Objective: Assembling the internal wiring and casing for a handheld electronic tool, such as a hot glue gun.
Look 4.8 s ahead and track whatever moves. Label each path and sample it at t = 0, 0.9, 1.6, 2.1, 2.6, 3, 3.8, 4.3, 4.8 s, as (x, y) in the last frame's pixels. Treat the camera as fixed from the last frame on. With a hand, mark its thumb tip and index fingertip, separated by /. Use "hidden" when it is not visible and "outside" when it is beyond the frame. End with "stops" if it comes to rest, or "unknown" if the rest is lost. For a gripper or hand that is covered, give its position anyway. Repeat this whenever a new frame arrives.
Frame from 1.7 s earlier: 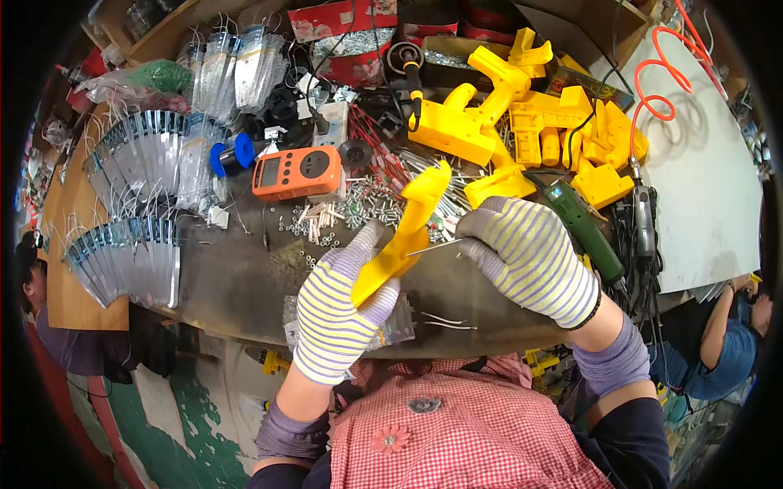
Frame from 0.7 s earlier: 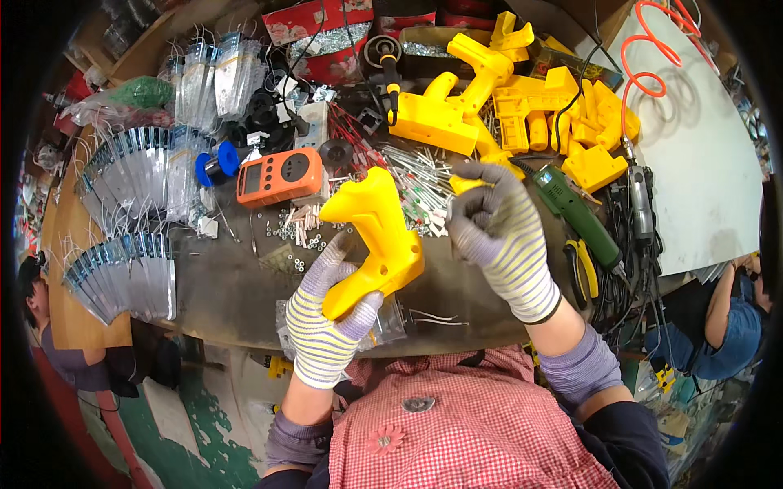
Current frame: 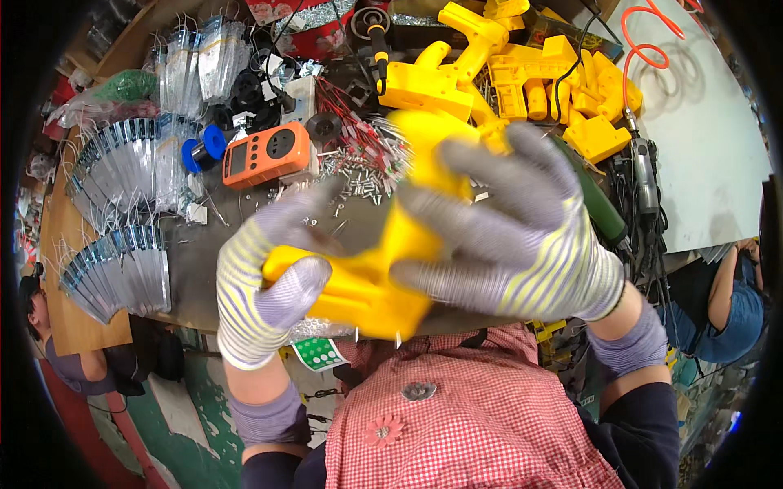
yellow plastic casing half: (398, 263) (452, 265) (447, 272) (437, 273) (440, 273) (435, 281) stops
metal heating blade in bubble wrap: (321, 328) (324, 311) (328, 309) (330, 311) (333, 305) (328, 313) (324, 320) (323, 320) (329, 321)
green electric screwdriver: (595, 200) (595, 200) (576, 177) (572, 206) (559, 216) (550, 213) (533, 205) (532, 205) (577, 243)
long metal screw: (398, 340) (416, 307) hidden hidden hidden hidden hidden hidden hidden
left hand: (326, 263)/(320, 192) (413, 329)/(392, 246) (422, 328)/(412, 224) (415, 327)/(408, 222) (418, 328)/(412, 225) (405, 341)/(379, 272) (410, 333)/(383, 285) (408, 333)/(382, 283) (414, 343)/(384, 289)
right hand: (460, 277)/(415, 274) (496, 289)/(475, 258) (590, 207)/(593, 158) (635, 173)/(600, 143) (609, 188)/(578, 175) (609, 182)/(577, 170) (572, 168)/(556, 160) (574, 165)/(555, 157) (633, 212)/(609, 201)

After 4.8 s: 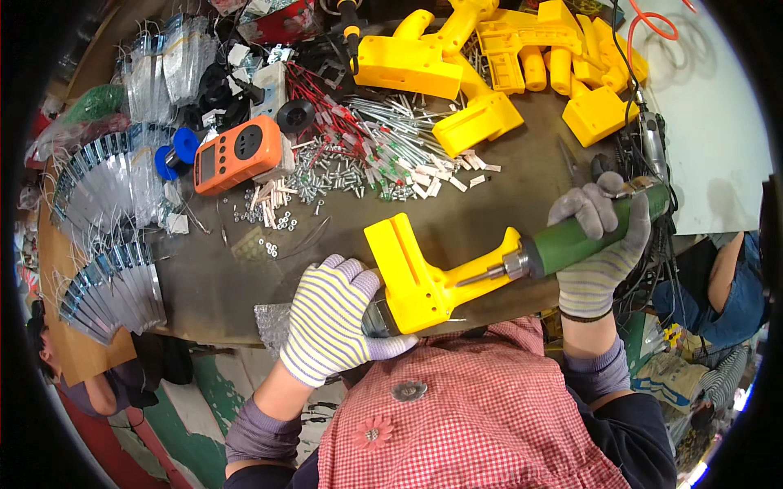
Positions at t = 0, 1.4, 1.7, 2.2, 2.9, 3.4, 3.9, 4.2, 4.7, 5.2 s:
green electric screwdriver: (585, 232) (563, 241) (646, 173) (614, 127) (585, 156) stops
green indicator light with red lead: hidden hidden hidden hidden hidden (485, 228) (458, 297) (465, 299) (449, 290) (433, 281)
red indicator light with red lead: hidden hidden hidden hidden hidden hidden hidden (399, 222) (403, 204) (535, 205)
left hand: (410, 342)/(375, 286) (338, 309)/(321, 243) (367, 327)/(344, 259) (350, 347)/(329, 286) (356, 264)/(337, 247) (319, 110)/(323, 101) (357, 150)/(356, 140) (376, 226)/(382, 214) (387, 239)/(385, 192) (400, 334)/(375, 287)
right hand: (646, 198)/(620, 186) (580, 219)/(547, 210) (669, 182)/(629, 133) (612, 150)/(636, 106) (369, 139)/(365, 131) (480, 236)/(479, 221) (453, 278)/(445, 266) (453, 278)/(445, 272) (423, 234)/(421, 221) (499, 234)/(501, 225)

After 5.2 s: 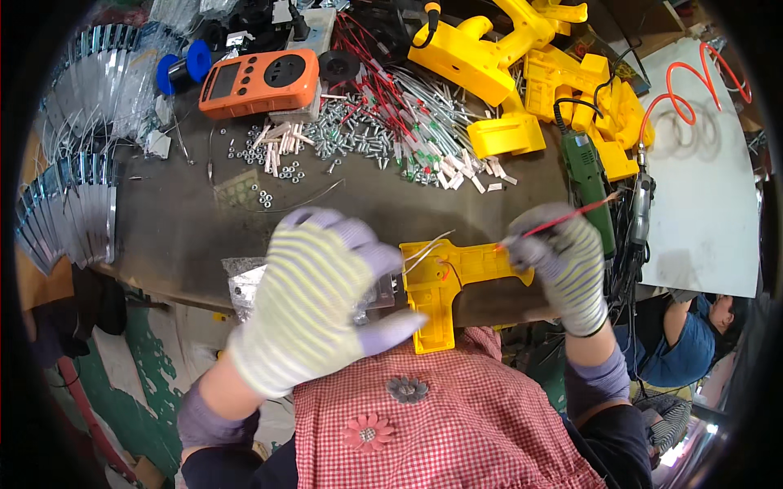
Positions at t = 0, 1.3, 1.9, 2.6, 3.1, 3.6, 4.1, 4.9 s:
yellow plastic casing half: (443, 275) (432, 283) (447, 294) (427, 280) (450, 283) stops
metal heating blade in bubble wrap: (306, 290) (306, 290) (279, 333) (303, 284) (296, 280) stops
green indicator light with red lead: (450, 271) hidden (478, 319) hidden hidden (459, 214) (463, 213) (447, 209)
red indicator light with red lead: (551, 224) (468, 260) (503, 291) (450, 232) (469, 232) (482, 224) (474, 221) (453, 218)
left hand: (401, 322)/(389, 266) (308, 236)/(308, 258) (376, 326)/(401, 265) (355, 310)/(371, 235) (442, 242)/(438, 223) (394, 235)/(401, 220) (396, 239)/(392, 233) (409, 237)/(403, 229)
right hand: (513, 242)/(513, 234) (429, 280)/(447, 256) (456, 307)/(445, 259) (439, 279)/(450, 231) (482, 263)/(496, 241) (438, 269)/(441, 249) (424, 266)/(428, 252) (416, 261)/(423, 255)

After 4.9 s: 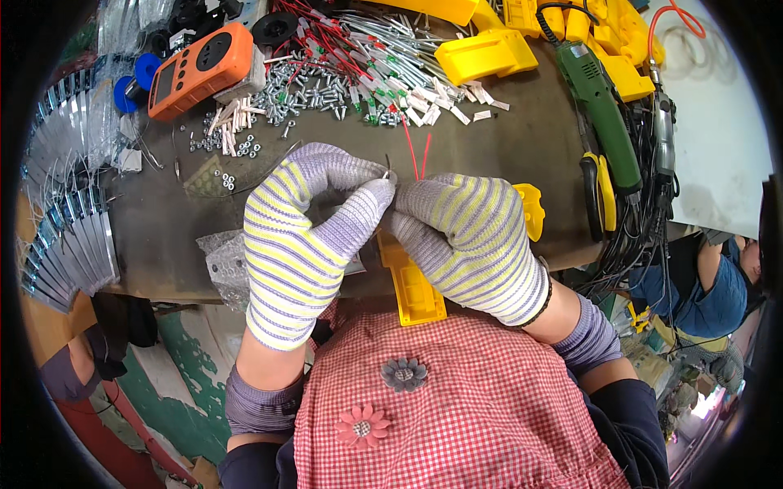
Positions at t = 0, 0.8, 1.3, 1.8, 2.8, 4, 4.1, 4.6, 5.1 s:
red indicator light with red lead: (426, 159) (449, 173) (449, 173) (449, 173) (449, 173) (415, 147) (420, 150) (414, 149) hidden
left hand: (380, 191)/(371, 183) (406, 216)/(401, 211) (413, 224)/(404, 214) (427, 230)/(411, 223) (410, 222)/(400, 213) (311, 135)/(324, 127) (284, 135)/(293, 124) (374, 201)/(370, 189) (374, 200)/(369, 191)
right hand: (391, 218)/(400, 210) (531, 158)/(531, 140) (502, 161)/(481, 117) (469, 208)/(461, 191) (465, 246)/(460, 226) (377, 230)/(389, 207) (375, 228)/(388, 208) (384, 229)/(392, 213) (390, 231)/(403, 219)

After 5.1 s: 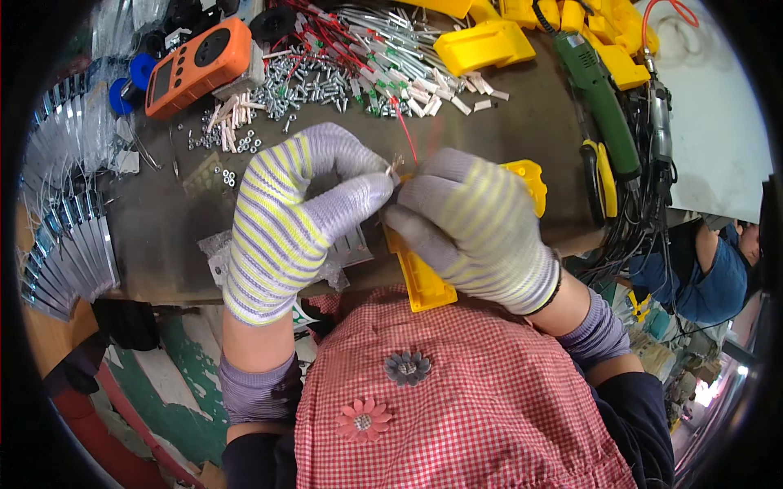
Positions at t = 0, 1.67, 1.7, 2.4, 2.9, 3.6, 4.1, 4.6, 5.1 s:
red indicator light with red lead: hidden (447, 156) (447, 156) (448, 155) (446, 154) (446, 151) (446, 149) (433, 133) (445, 150)
small white insulating sleeve: hidden hidden hidden hidden (454, 182) (419, 200) (415, 203) (421, 201) (428, 200)
left hand: (380, 190)/(374, 181) (404, 229)/(401, 214) (403, 228)/(401, 213) (397, 217)/(394, 207) (392, 214)/(390, 202) (395, 224)/(390, 204) (389, 228)/(385, 210) (389, 227)/(383, 208) (411, 222)/(410, 197)
right hand: (396, 221)/(408, 209) (440, 216)/(442, 207) (435, 215)/(437, 207) (465, 119)/(467, 106) (466, 187)/(463, 167) (442, 201)/(433, 180) (442, 214)/(436, 186) (426, 216)/(418, 196) (446, 208)/(452, 185)

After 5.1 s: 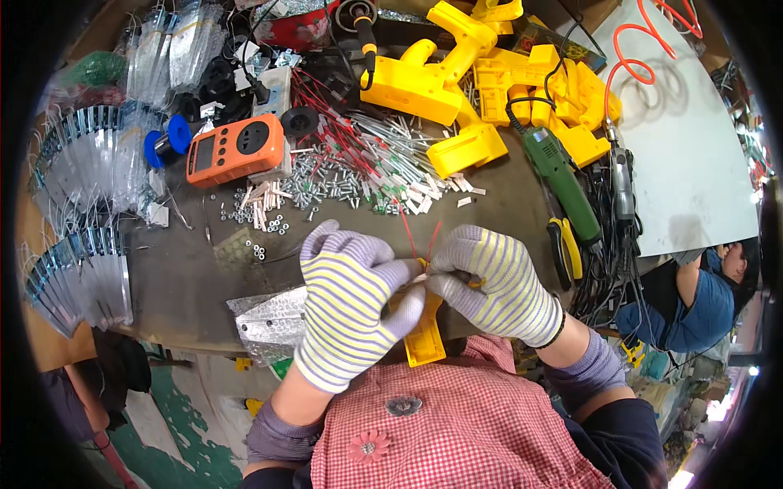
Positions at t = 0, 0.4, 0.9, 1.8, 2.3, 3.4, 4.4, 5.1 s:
red indicator light with red lead: (433, 240) (438, 236) (427, 243) (408, 256) stops
small white insulating sleeve: (420, 279) (417, 274) hidden hidden hidden (367, 276) stops
left hand: (407, 296)/(406, 277) (401, 290)/(406, 274) (408, 285)/(402, 277) (373, 281)/(374, 275) (369, 291)/(363, 251) (316, 326)/(306, 280) (264, 234)/(258, 232) (278, 248)/(284, 239)
right hand: (434, 285)/(438, 267) (440, 273)/(445, 259) (434, 286)/(438, 266) (548, 207)/(572, 163) (652, 208)/(654, 189) (523, 172)/(523, 142) (441, 258)/(437, 248) (411, 286)/(413, 267)

